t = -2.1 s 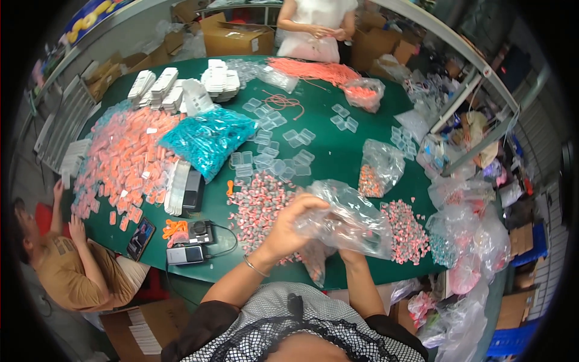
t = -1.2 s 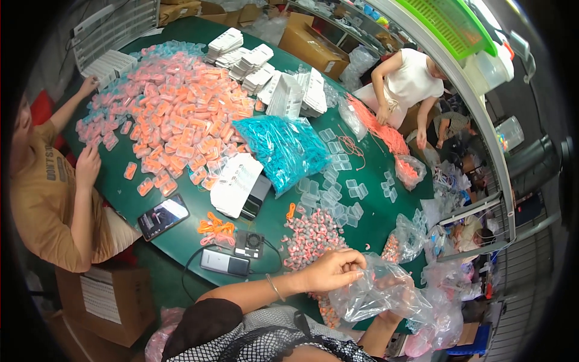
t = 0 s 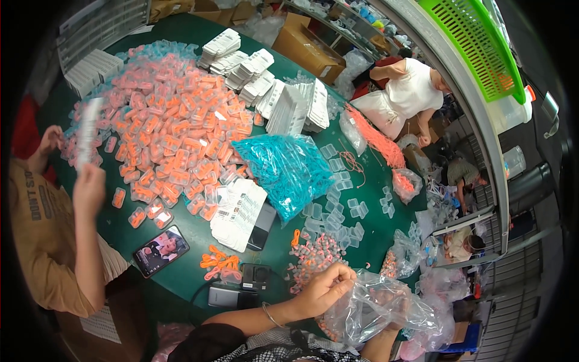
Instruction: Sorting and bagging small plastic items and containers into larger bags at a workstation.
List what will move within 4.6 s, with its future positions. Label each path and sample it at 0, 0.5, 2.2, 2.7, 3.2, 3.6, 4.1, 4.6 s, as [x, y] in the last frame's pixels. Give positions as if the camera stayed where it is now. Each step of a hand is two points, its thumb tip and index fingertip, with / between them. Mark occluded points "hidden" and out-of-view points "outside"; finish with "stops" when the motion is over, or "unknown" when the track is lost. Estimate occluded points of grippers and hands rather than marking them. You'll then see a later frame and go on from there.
clear bag of orange and grey pieces: [375, 308] [376, 306] [372, 300] [373, 302] [373, 302] [381, 283] [374, 283] [374, 288]
left hand: [349, 285]/[349, 281] [349, 293]/[355, 266] [333, 292]/[343, 282] [336, 304]/[345, 295] [335, 301]/[337, 298] [325, 286]/[334, 260] [348, 307]/[355, 260] [348, 317]/[359, 269]

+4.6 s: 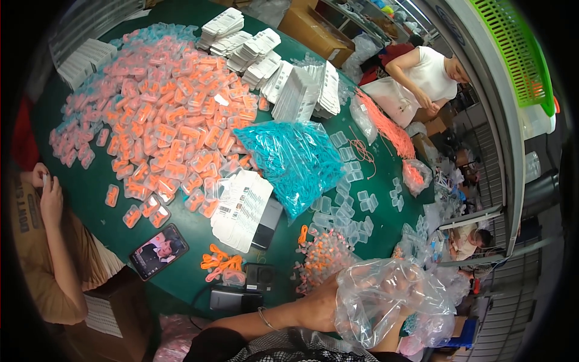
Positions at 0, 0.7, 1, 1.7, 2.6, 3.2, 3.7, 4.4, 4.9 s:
clear bag of orange and grey pieces: [387, 299] [383, 305] [382, 306] [379, 310] [322, 277] [346, 273] [361, 215] [313, 176] [310, 187]
left hand: [358, 327]/[373, 278] [357, 338]/[379, 295] [356, 337]/[376, 296] [357, 334]/[377, 298] [304, 286]/[315, 262] [322, 262]/[324, 236] [351, 195]/[353, 172] [310, 170]/[314, 153] [289, 177]/[292, 158]

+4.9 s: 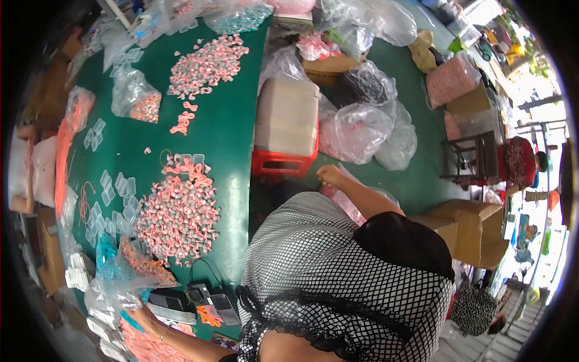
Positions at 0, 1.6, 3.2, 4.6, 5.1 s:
left hand: [133, 293]/[124, 291] [252, 188]/[241, 174] [249, 189]/[239, 176] [244, 191]/[233, 179] [243, 190]/[233, 178]
right hand: [319, 176]/[317, 178] [369, 141]/[366, 143] unknown

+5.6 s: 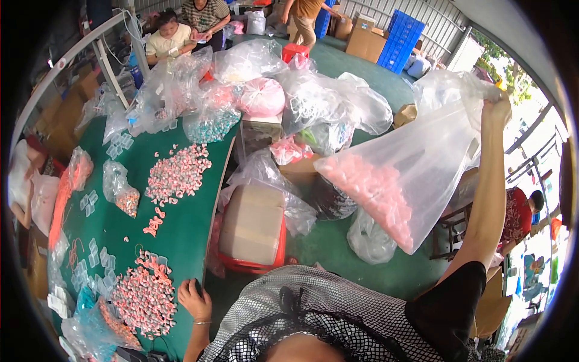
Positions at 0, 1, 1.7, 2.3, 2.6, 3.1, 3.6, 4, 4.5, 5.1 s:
clear bag of orange and grey pieces: [98, 330] [98, 330] [98, 330] [87, 318] [65, 267] [76, 178] [137, 73] [217, 68] [259, 90] [256, 130]
large clear bag of pink cases: [403, 167] [398, 193] [373, 215] [416, 154] [428, 116] [421, 184] stops
left hand: [202, 292]/[192, 281] [204, 294]/[191, 283] [128, 308]/[117, 305] [89, 318]/[88, 318] [49, 264]/[53, 264] [48, 172]/[53, 161] [95, 46]/[103, 32] [170, 1]/outside outside [211, 32]/[200, 22]
right hand: [499, 88]/[497, 82] [468, 141]/[474, 138] [350, 86]/[352, 79] [449, 135]/[449, 130] [428, 158]/[421, 152] [343, 255]/[342, 255] [329, 295]/[325, 297] [330, 290]/[327, 290] [323, 293]/[322, 292] [311, 305]/[310, 304]

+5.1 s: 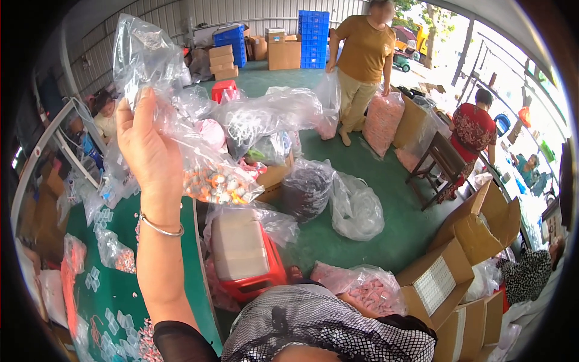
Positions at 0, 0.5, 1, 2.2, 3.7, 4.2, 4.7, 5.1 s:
clear bag of orange and grey pieces: [181, 131] [181, 129] [174, 133] [128, 199] [116, 355] outside hidden hidden
left hand: [147, 92]/[141, 89] [152, 92]/[147, 88] [139, 85]/[138, 86] [102, 226]/[106, 203] outside unknown
right hand: [329, 299]/[328, 300] [329, 302]/[329, 300] [329, 299]/[329, 297] [308, 258]/[307, 256] [153, 345]/[136, 334] outside/[113, 360] [92, 361]/[89, 359] [84, 355]/[81, 353]

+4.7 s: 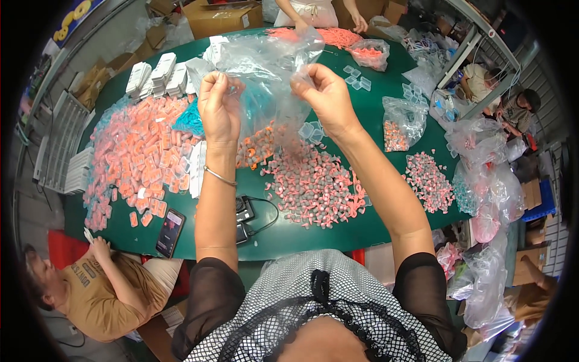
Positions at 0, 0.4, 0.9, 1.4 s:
clear bag of orange and grey pieces: [264, 95] [262, 74] [275, 125] [242, 118]
left hand: [221, 77]/[220, 77] [225, 74]/[224, 72] [267, 143]/[258, 124] [224, 118]/[222, 113]
right hand: [293, 83]/[295, 79] [289, 63]/[291, 59] [281, 156]/[278, 140] [358, 173]/[356, 166]

